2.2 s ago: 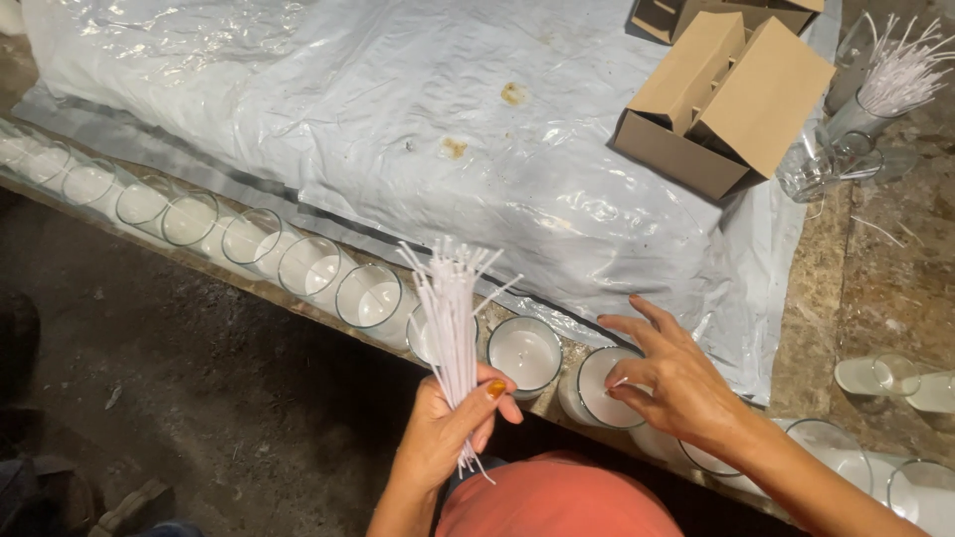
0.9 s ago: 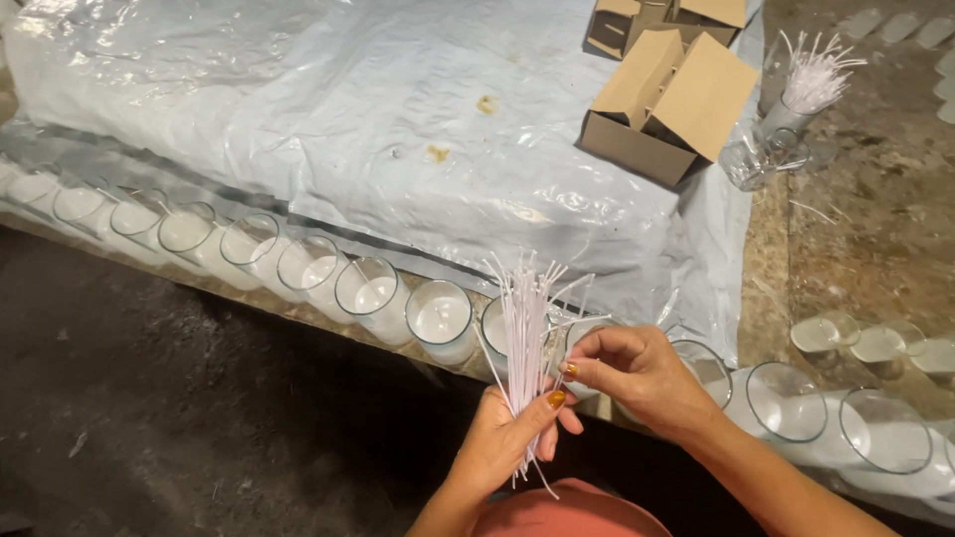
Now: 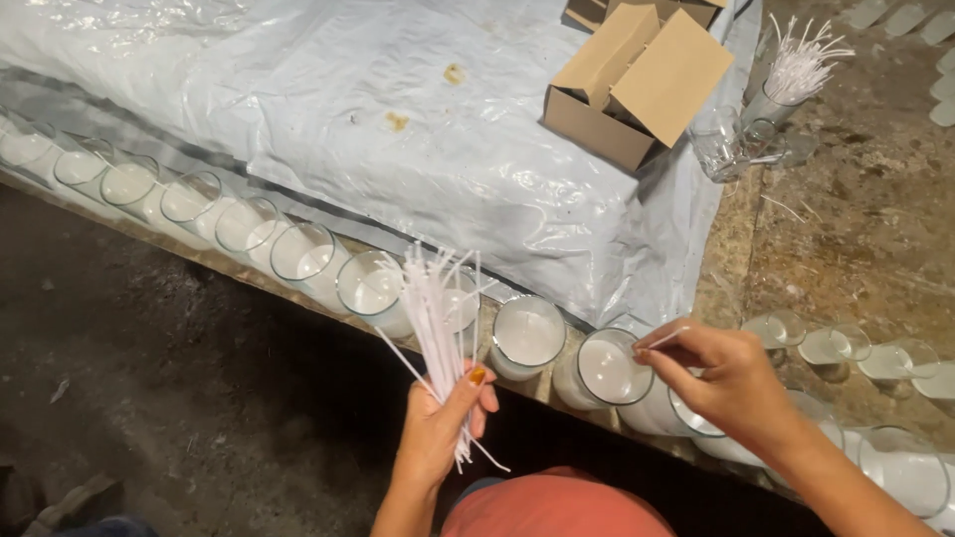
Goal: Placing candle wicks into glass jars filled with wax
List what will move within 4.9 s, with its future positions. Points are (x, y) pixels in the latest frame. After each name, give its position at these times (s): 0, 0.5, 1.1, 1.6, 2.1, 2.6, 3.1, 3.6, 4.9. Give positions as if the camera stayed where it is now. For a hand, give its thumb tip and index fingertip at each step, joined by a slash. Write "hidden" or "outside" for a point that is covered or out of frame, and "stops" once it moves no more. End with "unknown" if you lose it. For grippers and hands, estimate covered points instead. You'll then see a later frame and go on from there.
bundle of white wicks: (437, 340) (426, 347) (468, 351) (558, 358) (569, 372) (534, 364) (522, 361) (525, 357) (609, 406)
single white wick: (654, 343) (636, 348) (611, 362) (611, 365) stops
single white wick: hidden hidden hidden (608, 361) (846, 361) (741, 383) (727, 385) (709, 392) hidden
left hand: (478, 372)/(492, 378) (470, 376)/(485, 384) (511, 387)/(525, 391) (594, 402)/(604, 442) (603, 417)/(619, 432) (583, 398)/(595, 410) (569, 396)/(583, 404) (573, 393)/(585, 404) (650, 455)/(664, 463)
right hand: (642, 357)/(639, 355) (626, 359)/(628, 363) (605, 372)/(614, 375) (618, 378)/(606, 366) (828, 375)/(819, 365) (734, 389)/(728, 397) (716, 390)/(714, 397) (702, 397)/(701, 394) (743, 387)/(735, 385)

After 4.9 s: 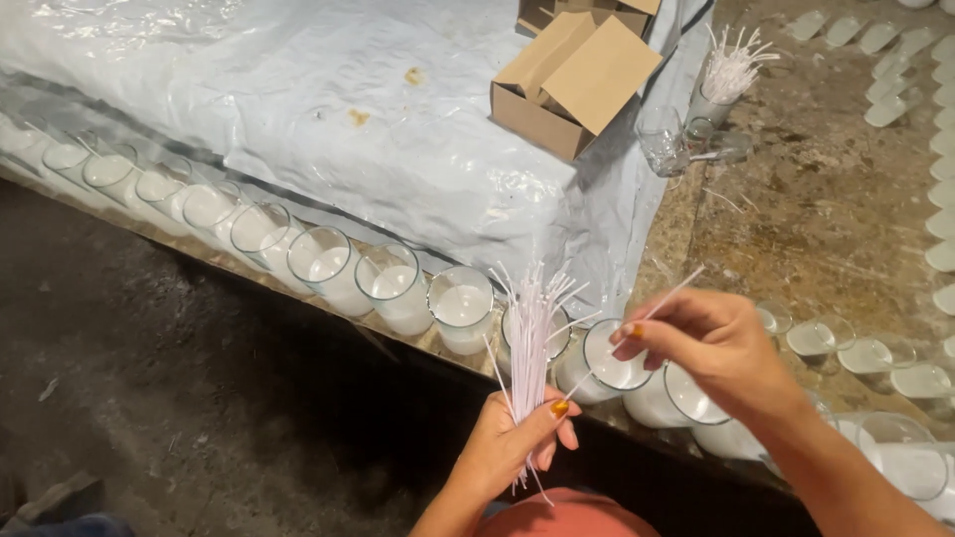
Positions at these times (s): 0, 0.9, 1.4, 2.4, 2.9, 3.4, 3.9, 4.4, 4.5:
bundle of white wicks: (528, 361) (514, 376) (514, 406) (667, 389) (675, 345) (674, 376) (740, 359) (609, 402) (585, 415)
single white wick: (636, 331) (745, 369) (719, 371) hidden hidden (696, 385) stops
single white wick: hidden hidden hidden hidden (680, 357) (799, 414) (813, 417) (868, 419) (846, 418)
left hand: (560, 403)/(577, 414) (568, 404)/(580, 408) (568, 425)/(580, 426) (717, 434)/(725, 440) (680, 395)/(676, 394) (733, 417)/(741, 418) (811, 423)/(807, 414) (685, 436)/(684, 419) (664, 442)/(663, 431)
right hand: (630, 330)/(626, 330) (738, 382)/(731, 379) (711, 383)/(709, 384) (706, 409)/(705, 411) (701, 389)/(704, 389) (825, 498)/(813, 460) (845, 413)/(831, 391) (867, 431)/(861, 421) (846, 429)/(841, 422)

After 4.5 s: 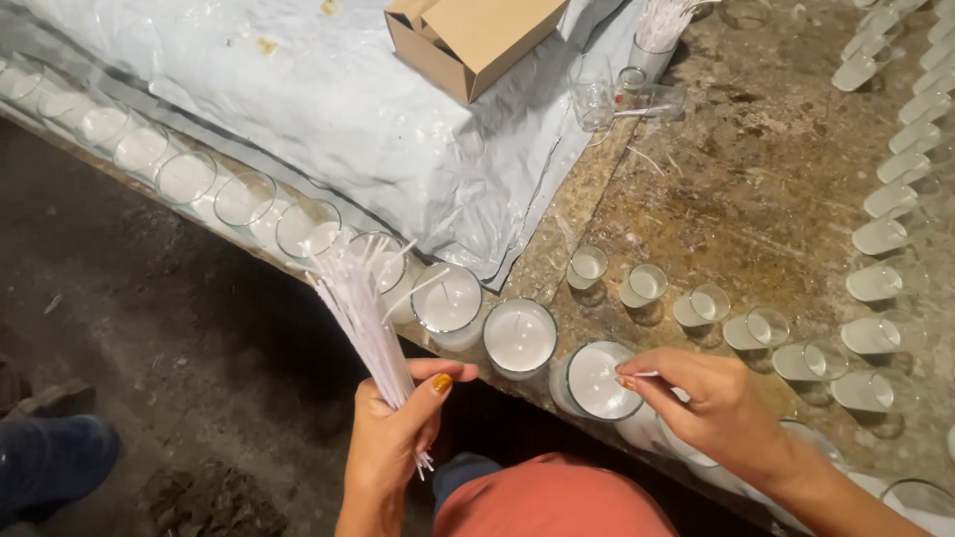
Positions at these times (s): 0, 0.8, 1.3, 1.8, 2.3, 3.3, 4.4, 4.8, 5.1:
bundle of white wicks: (373, 346) (389, 371) (482, 372) (520, 389) (538, 399) (527, 443) (555, 432) (569, 418) (636, 399)
single white wick: (633, 374) (611, 373) (524, 339) stops
single white wick: hidden hidden hidden (558, 366) (649, 383) (727, 395) (632, 383) (600, 378) (600, 378)
single white wick: hidden hidden hidden hidden hidden hidden (701, 504) (783, 397) (859, 399)
left hand: (446, 379)/(460, 371) (453, 397)/(469, 392) (525, 412)/(527, 415) (539, 439)/(541, 407) (562, 446)/(554, 454) (571, 468)/(574, 476) (613, 486)/(626, 476) (641, 460)/(645, 477) (678, 455)/(675, 444)
right hand: (628, 385)/(626, 378) (604, 381)/(612, 379) (615, 385)/(604, 354) (534, 412)/(538, 420) (642, 393)/(636, 382) (727, 412)/(722, 408) (724, 451)/(694, 449) (794, 534)/(779, 503) (837, 401)/(819, 398)

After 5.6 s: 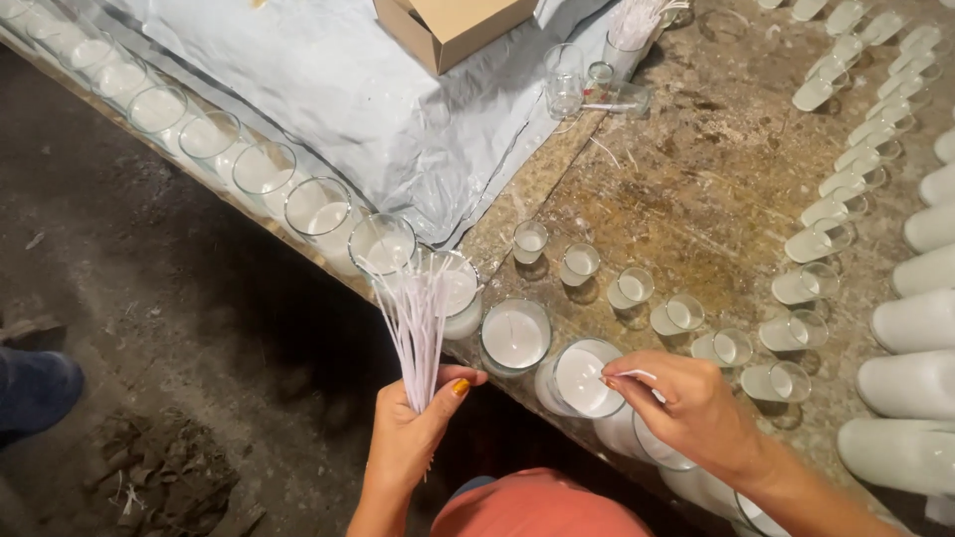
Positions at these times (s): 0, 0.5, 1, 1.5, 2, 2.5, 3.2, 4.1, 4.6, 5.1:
bundle of white wicks: (418, 351) (415, 350) (484, 352) (542, 348) (566, 359) (524, 387) (490, 407) (552, 402) (608, 411) (517, 386)
single white wick: (628, 374) (612, 376) (587, 382) (614, 407) stops
single white wick: hidden hidden hidden hidden (662, 352) (803, 383) (699, 396) (627, 385) (587, 379) (587, 379)
single white wick: hidden hidden hidden hidden hidden hidden hidden (728, 464) (787, 385) (739, 426)
left hand: (465, 383)/(477, 377) (462, 384)/(474, 378) (519, 402)/(517, 401) (562, 404)/(563, 401) (588, 410)/(578, 438) (561, 427)/(570, 444) (534, 440)/(542, 450) (606, 463)/(619, 472) (644, 485)/(654, 497) (566, 430)/(574, 417)
right hand: (613, 383)/(611, 377) (599, 384)/(599, 379) (581, 391)/(590, 391) (597, 371)/(594, 359) (648, 368)/(639, 372) (787, 395)/(783, 386) (693, 410)/(687, 412) (739, 490)/(702, 459) (772, 435)/(765, 401) (715, 432)/(716, 430)

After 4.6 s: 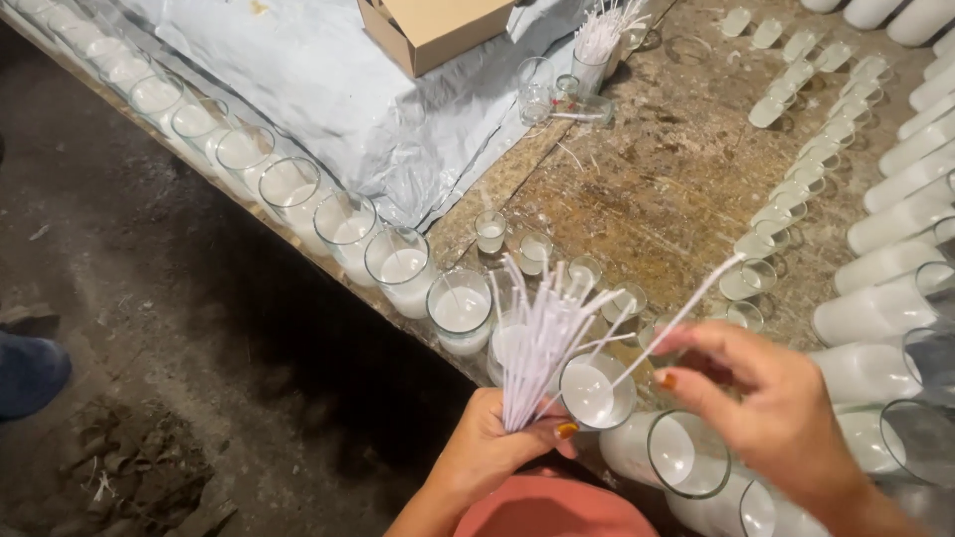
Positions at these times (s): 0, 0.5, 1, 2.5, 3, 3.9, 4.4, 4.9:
bundle of white wicks: (533, 365) (457, 347) (434, 351) (573, 367) (593, 376) (475, 373) (467, 383) (503, 394)
single white wick: (671, 325) (646, 380) (627, 387) (527, 343) stops
single white wick: hidden hidden hidden (749, 363) (750, 375) (749, 460) (729, 455) (598, 390)
left hand: (561, 432)/(568, 444) (499, 388)/(510, 379) (477, 382)/(492, 379) (611, 423)/(622, 424) (621, 446)/(637, 451) (529, 414)/(539, 410) (520, 423)/(533, 421) (552, 439)/(567, 438)
right hand: (667, 378)/(663, 349) (632, 389)/(632, 387) (617, 391)/(616, 392) (761, 365)/(753, 362) (752, 429)/(733, 403) (723, 463)/(720, 457) (709, 459)/(708, 455) (672, 452)/(679, 454)

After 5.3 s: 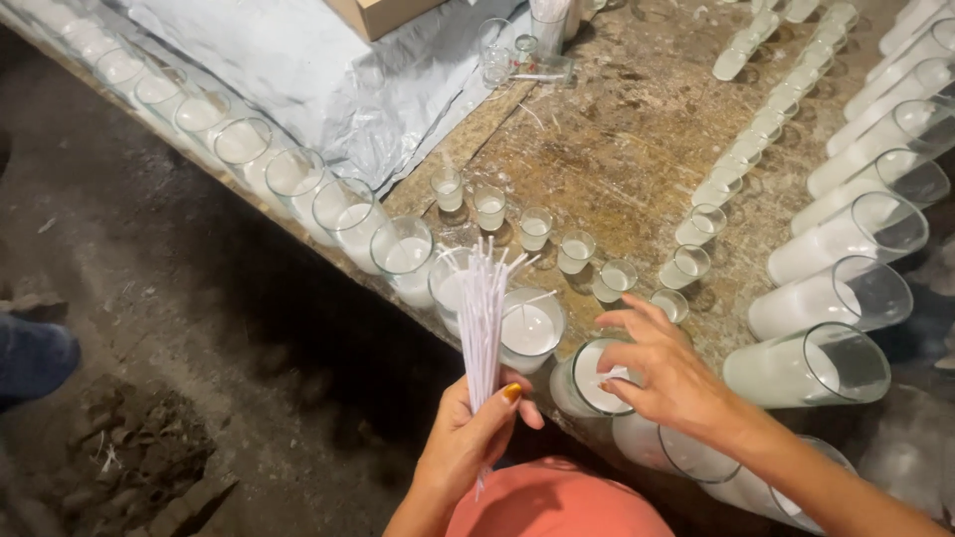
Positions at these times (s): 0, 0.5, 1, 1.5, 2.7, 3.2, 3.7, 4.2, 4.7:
bundle of white wicks: (482, 343) (518, 370) (524, 401) (578, 414) (561, 474) (515, 473) (518, 472) (533, 464) (584, 448)
single white wick: hidden hidden (551, 393) (681, 401) (808, 417) (727, 418) (715, 427) (690, 424) (689, 425)
left hand: (514, 391)/(529, 390) (548, 419)/(556, 419) (549, 455)/(551, 481) (611, 466)/(608, 475) (633, 511)/(639, 493) (575, 493)/(589, 487) (578, 492)/(592, 486) (592, 489)/(606, 486) (635, 482)/(647, 474)
right hand: (608, 385)/(610, 378) (575, 408)/(571, 408) (545, 415)/(548, 424) (671, 410)/(666, 412) (787, 420)/(786, 418) (710, 429)/(707, 426) (701, 427)/(704, 430) (683, 433)/(689, 435) (707, 425)/(689, 413)

